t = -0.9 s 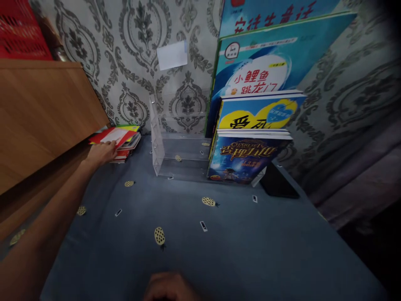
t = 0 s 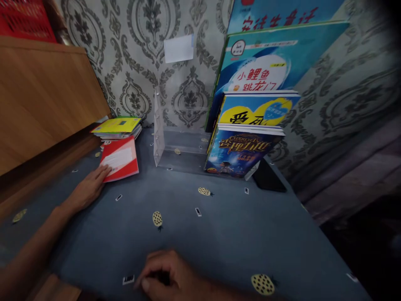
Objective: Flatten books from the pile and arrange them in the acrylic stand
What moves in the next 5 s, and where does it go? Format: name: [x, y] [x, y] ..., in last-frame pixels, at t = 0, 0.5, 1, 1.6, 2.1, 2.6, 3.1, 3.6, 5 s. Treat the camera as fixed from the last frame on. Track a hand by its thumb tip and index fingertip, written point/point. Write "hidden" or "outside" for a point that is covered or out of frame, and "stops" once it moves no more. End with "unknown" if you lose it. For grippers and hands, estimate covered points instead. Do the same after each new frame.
thin red picture book: [120, 160] [121, 174] [120, 189] [143, 225] [200, 241] [199, 239] [205, 239] [203, 239] [175, 203]
left hand: [104, 182]/[111, 169] [117, 158]/[117, 153] [122, 169]/[123, 162] [151, 195]/[154, 179] [192, 198]/[195, 187] [177, 188]/[186, 186] [177, 192]/[183, 187] [186, 201]/[190, 193] [191, 193]/[208, 188]
right hand: [141, 287]/[131, 297] [140, 287]/[134, 298] [137, 279]/[135, 291] [151, 285]/[151, 291] [201, 219]/[194, 205] [220, 214]/[216, 195] [221, 211]/[218, 193] [221, 210]/[218, 193] [211, 246]/[203, 231]

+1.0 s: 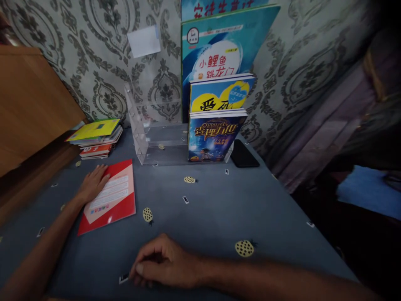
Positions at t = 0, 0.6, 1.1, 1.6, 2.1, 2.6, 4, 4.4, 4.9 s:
thin red picture book: [109, 195] [137, 224] [190, 225] [190, 224] [195, 223] [193, 223] [163, 196] [163, 195] [163, 199]
left hand: [108, 175]/[108, 167] [140, 194]/[141, 178] [180, 188]/[182, 177] [164, 182]/[173, 178] [165, 185]/[170, 180] [173, 192]/[177, 184] [178, 184]/[193, 177] [183, 199]/[198, 191] [195, 218]/[198, 207]
right hand: [130, 273]/[131, 285] [144, 276]/[146, 281] [188, 205]/[181, 194] [205, 198]/[201, 181] [206, 194]/[203, 179] [206, 194]/[203, 179] [199, 227]/[191, 216] [209, 215]/[195, 202] [211, 207]/[200, 194]

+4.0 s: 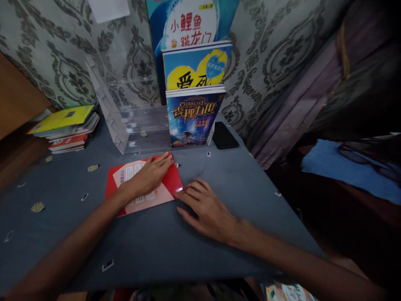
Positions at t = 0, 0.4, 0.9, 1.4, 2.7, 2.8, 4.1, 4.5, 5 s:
thin red picture book: [143, 183] [143, 183] [143, 186] [143, 183] [144, 186] [148, 190] [156, 198] [154, 200] [154, 201]
left hand: [160, 170]/[175, 162] [164, 184]/[180, 175] [176, 200]/[180, 190] [173, 188]/[174, 189] [131, 171]/[132, 168] [135, 176]/[133, 174] [161, 240]/[164, 228] [153, 235]/[160, 233] [157, 238]/[163, 233]
right hand: [179, 209]/[172, 199] [189, 196]/[175, 185] [191, 188]/[180, 177] [193, 179]/[182, 166] [186, 193]/[177, 192] [193, 181]/[183, 182] [179, 224]/[167, 224] [179, 229]/[165, 229] [178, 234]/[165, 234]

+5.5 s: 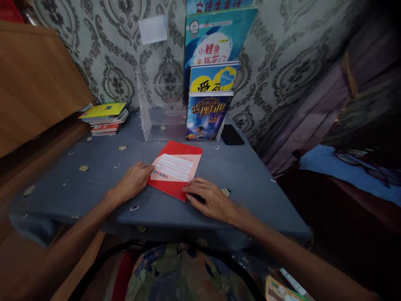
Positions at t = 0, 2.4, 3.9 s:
thin red picture book: [175, 168] [177, 140] [163, 171]
left hand: [150, 172]/[155, 171] [154, 131]/[168, 132] [174, 155]/[179, 152]
right hand: [188, 194]/[181, 195] [191, 143]/[186, 144] [189, 159]/[180, 154]

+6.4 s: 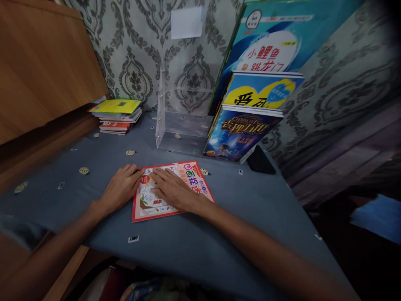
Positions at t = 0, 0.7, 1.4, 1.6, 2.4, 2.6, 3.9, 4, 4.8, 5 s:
thin red picture book: [171, 189] [168, 189] [170, 188] [171, 188] [173, 194] [173, 193] [208, 195] [210, 196] [202, 187] [202, 187]
left hand: [141, 176]/[145, 175] [132, 166]/[139, 159] [132, 167]/[138, 163] [138, 176]/[141, 169] [141, 196]/[145, 173] [157, 180]/[157, 167] [189, 210]/[184, 206] [182, 196]/[183, 197] [156, 201]/[165, 196] [159, 200]/[165, 196]
right hand: [150, 189]/[147, 176] [177, 177]/[173, 170] [141, 222]/[129, 218] [139, 232]/[131, 227] [216, 221]/[201, 207] [215, 220]/[201, 210] [242, 182]/[227, 173] [228, 185]/[215, 179] [166, 191]/[153, 186] [167, 187]/[157, 180]

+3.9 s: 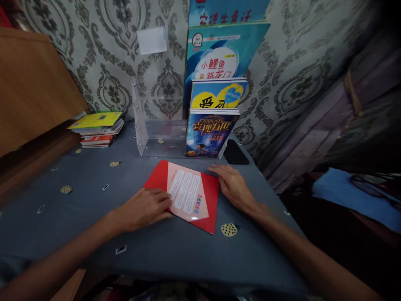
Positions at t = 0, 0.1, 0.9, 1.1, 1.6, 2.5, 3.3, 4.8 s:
thin red picture book: [184, 192] [184, 193] [181, 188] [181, 188] [182, 192] [183, 192] [184, 189] [176, 198]
left hand: [172, 210]/[169, 208] [165, 198]/[167, 199] [141, 207]/[150, 201] [143, 206]/[150, 201] [148, 196]/[146, 200] [167, 169]/[167, 170] [167, 169]/[167, 169] [90, 143]/[99, 141]
right hand: [219, 176]/[206, 170] [206, 181]/[195, 177] [151, 196]/[138, 193] [152, 192]/[143, 187] [168, 166]/[161, 167] [204, 174]/[194, 168] [174, 237]/[167, 212] outside

